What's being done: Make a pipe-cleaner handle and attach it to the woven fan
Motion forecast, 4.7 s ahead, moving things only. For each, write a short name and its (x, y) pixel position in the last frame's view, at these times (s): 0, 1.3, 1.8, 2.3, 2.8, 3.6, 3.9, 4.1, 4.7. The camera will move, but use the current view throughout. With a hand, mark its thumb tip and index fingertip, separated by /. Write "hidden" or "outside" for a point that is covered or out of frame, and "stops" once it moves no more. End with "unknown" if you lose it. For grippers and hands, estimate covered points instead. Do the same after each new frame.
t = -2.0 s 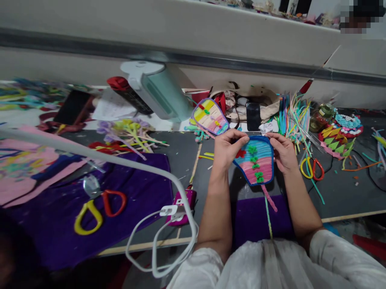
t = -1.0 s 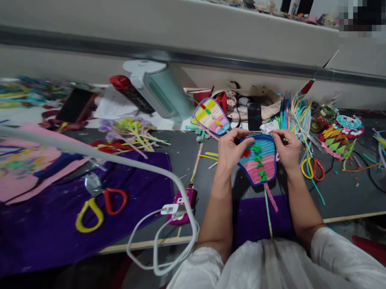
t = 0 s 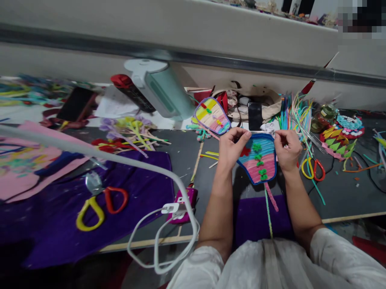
left hand: (252, 133)/(249, 136) (250, 133)/(249, 134) (250, 133)/(248, 135) (253, 138)/(250, 134) (251, 137)/(250, 135) (246, 138)/(246, 140) (244, 139)/(244, 143) stops
right hand: (278, 136)/(274, 135) (278, 133)/(274, 132) (276, 134)/(273, 133) (276, 134)/(273, 133) (277, 133)/(273, 133) (271, 135)/(267, 134) (270, 135)/(266, 134) (270, 135)/(265, 134) (268, 137)/(264, 136)

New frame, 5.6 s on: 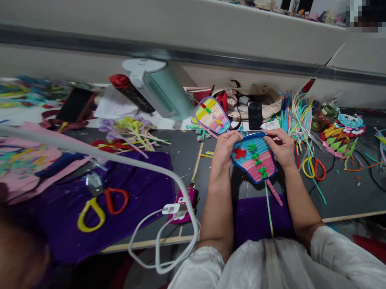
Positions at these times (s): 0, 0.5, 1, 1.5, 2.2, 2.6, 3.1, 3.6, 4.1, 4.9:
right hand: (266, 138)/(264, 134) (266, 138)/(264, 134) (268, 136)/(265, 132) (270, 136)/(266, 135) (269, 133)/(267, 135) (270, 133)/(268, 137) (271, 134)/(269, 135) (272, 136)/(268, 135) (273, 140)/(270, 136) (272, 142)/(272, 143)

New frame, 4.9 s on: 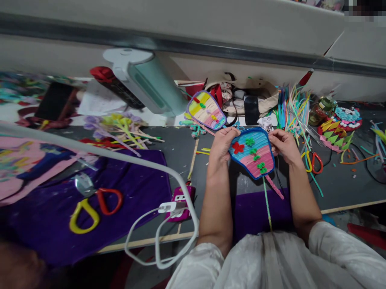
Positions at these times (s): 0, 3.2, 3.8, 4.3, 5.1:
blue and pink woven fan with pink handle: (253, 151) (247, 151) (244, 152) (243, 152) (241, 152)
left hand: (241, 133)/(238, 135) (228, 137)/(224, 140) stops
right hand: (269, 137)/(269, 138) (268, 148)/(264, 147) (267, 156)/(261, 147) (265, 156)/(259, 147) (262, 154)/(256, 145)

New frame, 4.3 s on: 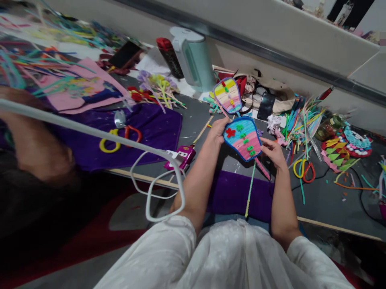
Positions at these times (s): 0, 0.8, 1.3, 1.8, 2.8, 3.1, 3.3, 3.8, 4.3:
blue and pink woven fan with pink handle: (243, 138) (242, 137) (241, 138) (241, 138) (242, 140) (242, 148) (242, 149) (240, 151) (237, 152)
right hand: (260, 147)/(259, 138) (259, 145)/(257, 137) (260, 144)/(258, 137) (259, 144)/(260, 143) (259, 145)/(259, 145) (257, 146)/(256, 147) (259, 146)/(257, 147) (257, 146)/(256, 140) (260, 146)/(260, 147)

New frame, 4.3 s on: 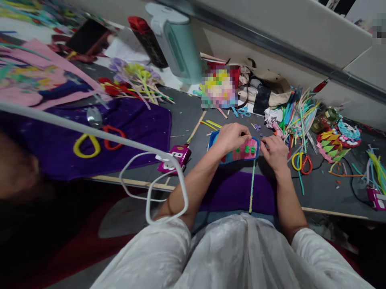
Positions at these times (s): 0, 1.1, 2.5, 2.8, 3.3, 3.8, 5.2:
blue and pink woven fan with pink handle: (238, 149) (237, 152) (237, 152) (238, 152) (235, 149) (250, 128) (234, 88)
left hand: (249, 137)/(249, 138) (251, 139)/(250, 142) (250, 138)/(250, 141) (251, 140)/(252, 141) (249, 139)/(249, 141) (253, 116)/(254, 109) (231, 97)/(228, 91)
right hand: (261, 142)/(261, 143) (262, 144)/(260, 147) (262, 149)/(261, 151) (262, 149)/(260, 153) (273, 147)/(270, 146) (263, 140)/(263, 142) (258, 126)/(257, 127)

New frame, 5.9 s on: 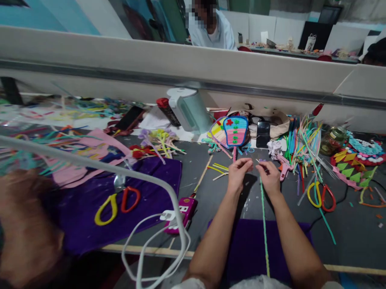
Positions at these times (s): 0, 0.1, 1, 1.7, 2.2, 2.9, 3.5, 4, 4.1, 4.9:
left hand: (253, 161)/(251, 160) (256, 164)/(254, 162) (254, 165)/(252, 163) (256, 166)/(253, 164) (257, 166)/(255, 164) (261, 167)/(258, 166) (259, 165)/(256, 166) stops
right hand: (257, 166)/(257, 165) (262, 163)/(261, 163) (278, 166)/(279, 166) (278, 165)/(278, 164) (282, 162)/(281, 161) (275, 161)/(276, 161) (276, 161)/(276, 161) (281, 158)/(280, 160) (283, 158)/(280, 161) (273, 166)/(268, 169)

